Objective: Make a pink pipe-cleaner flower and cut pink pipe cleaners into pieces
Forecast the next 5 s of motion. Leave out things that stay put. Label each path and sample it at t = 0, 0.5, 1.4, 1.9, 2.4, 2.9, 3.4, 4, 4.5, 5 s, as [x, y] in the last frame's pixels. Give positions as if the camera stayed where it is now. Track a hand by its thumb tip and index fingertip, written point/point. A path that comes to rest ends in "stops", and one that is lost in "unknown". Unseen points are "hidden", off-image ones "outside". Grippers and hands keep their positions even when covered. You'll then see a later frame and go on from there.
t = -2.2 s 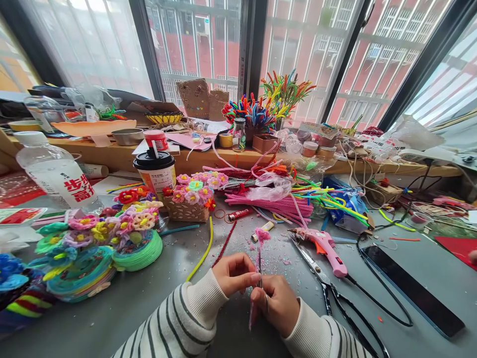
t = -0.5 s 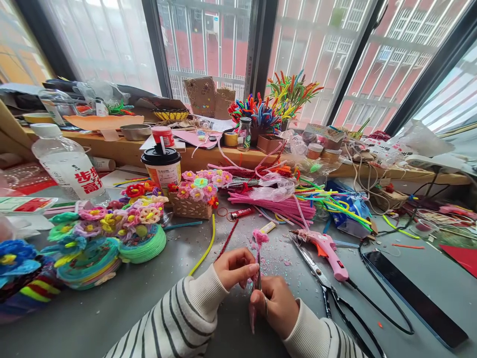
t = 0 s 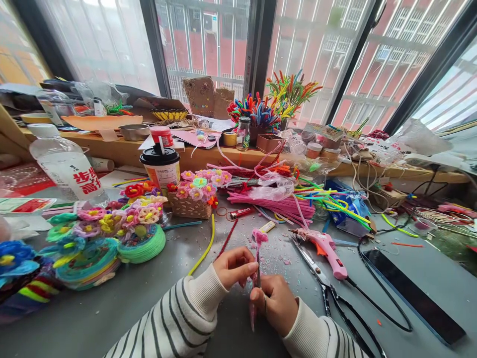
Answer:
right hand: [254, 293]/[257, 317] [255, 287]/[252, 326] [252, 287]/[258, 319] [250, 285]/[262, 316] [252, 287]/[261, 318] [256, 289]/[261, 316] [255, 288]/[262, 311] [255, 289]/[258, 315] [257, 290]/[252, 310] [251, 286]/[260, 312]

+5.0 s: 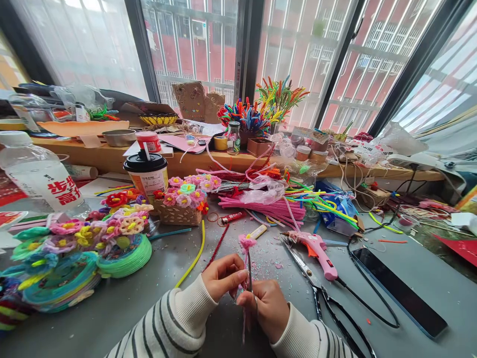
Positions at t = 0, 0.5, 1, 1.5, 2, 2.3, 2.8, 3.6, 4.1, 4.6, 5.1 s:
left hand: [249, 274]/[241, 278] [249, 274]/[241, 279] [250, 274]/[241, 278] [248, 271]/[240, 277] [251, 273]/[242, 277] [251, 275]/[242, 279] [251, 275]/[241, 279] [251, 274]/[241, 275] [252, 274]/[242, 274] [250, 271]/[242, 275] [243, 262]/[238, 266]
right hand: [240, 296]/[252, 323] [243, 298]/[252, 323] [243, 294]/[251, 325] [242, 302]/[251, 322] [239, 298]/[251, 322] [242, 302]/[249, 327] [240, 301]/[246, 327] [242, 301]/[242, 331] [236, 298]/[250, 327] [241, 298]/[251, 329] [242, 294]/[244, 330]

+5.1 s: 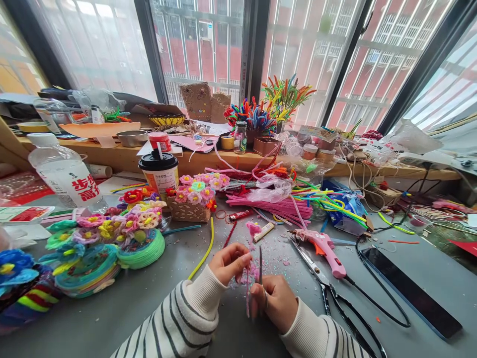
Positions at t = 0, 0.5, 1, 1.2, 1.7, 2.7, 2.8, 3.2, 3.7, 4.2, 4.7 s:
pink pipe-cleaner flower: [250, 245] [242, 236] [235, 236] [237, 234] [235, 233] [229, 233] [231, 232] [236, 234] [232, 233] [229, 231] [229, 231]
small metal scissors: [261, 275] [269, 272] [271, 273] [269, 269] [253, 284] [250, 288] [250, 289] [250, 289] [250, 292] [256, 281] [251, 295]
left hand: [253, 256]/[248, 260] [249, 251]/[245, 249] [251, 254]/[244, 253] [250, 252]/[246, 249] [245, 250]/[242, 248] [242, 247]/[238, 246] [243, 248]/[240, 247] [247, 250]/[244, 250] [243, 247]/[242, 246] [239, 243]/[239, 240] [238, 243]/[238, 240]
right hand: [253, 285]/[254, 320] [248, 283]/[245, 295] [249, 278]/[247, 289] [252, 276]/[244, 294] [256, 309]/[233, 339] [239, 311]/[246, 350] [244, 310]/[242, 351] [245, 315]/[239, 352] [237, 311]/[244, 344] [251, 302]/[243, 337] [248, 320]/[240, 349]

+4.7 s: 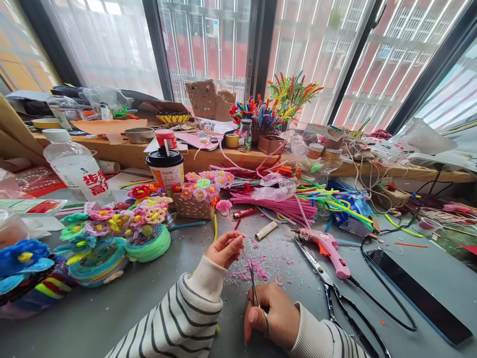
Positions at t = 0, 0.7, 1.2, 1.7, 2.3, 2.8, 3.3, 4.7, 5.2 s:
right hand: [251, 315]/[243, 343] [250, 311]/[247, 348] [255, 310]/[246, 348] [245, 316]/[249, 347] [253, 312]/[247, 348] [247, 321]/[247, 349] [247, 325]/[247, 348] [249, 327]/[247, 351] [247, 310]/[249, 344]

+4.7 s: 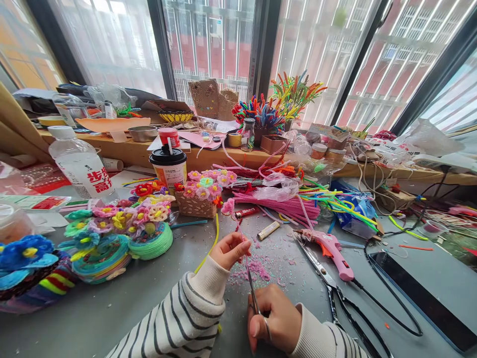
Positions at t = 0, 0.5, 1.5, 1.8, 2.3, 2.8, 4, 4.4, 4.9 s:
pink pipe-cleaner flower: [238, 229] [232, 227] [243, 225] [259, 240] [261, 248] [266, 248] [270, 256] stops
small metal scissors: [253, 295] [256, 285] [267, 275] [265, 276] [264, 280] [267, 276] [276, 267] stops
left hand: [251, 244]/[246, 244] [245, 238]/[239, 238] [248, 239]/[248, 241] [264, 258]/[258, 262] [270, 269]/[260, 275] [271, 275]/[259, 276] [272, 280]/[260, 282] [273, 281]/[260, 283] [274, 284]/[259, 285]
right hand: [251, 328]/[248, 351] [250, 310]/[250, 344] [260, 292]/[253, 326] [265, 295]/[247, 315] [256, 293]/[254, 325] [263, 290]/[258, 327] [272, 277]/[271, 318] [271, 276]/[269, 313] [275, 278]/[266, 314]

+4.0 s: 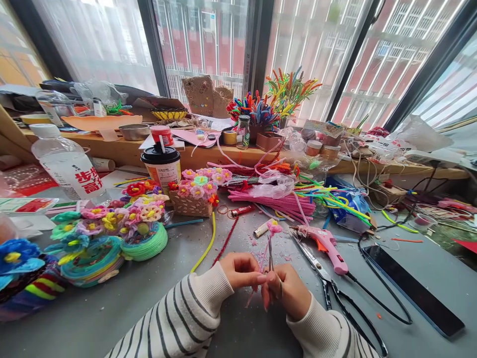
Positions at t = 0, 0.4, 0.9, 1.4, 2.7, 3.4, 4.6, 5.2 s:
small metal scissors: [271, 264] [272, 263] [273, 264] [271, 264] [267, 276] [267, 276] [263, 276] [263, 273]
left hand: [267, 277]/[256, 279] [269, 278]/[256, 280] [270, 281]/[255, 282] [269, 282]/[259, 281] [270, 280]/[252, 280] [269, 273]/[260, 279] [265, 269]/[254, 277] [263, 265]/[255, 274]
right hand: [267, 274]/[266, 314] [266, 273]/[265, 310] [270, 275]/[262, 310] [265, 274]/[261, 305] [262, 293]/[269, 317] [262, 290]/[276, 316] [257, 290]/[264, 315] [252, 290]/[266, 313]

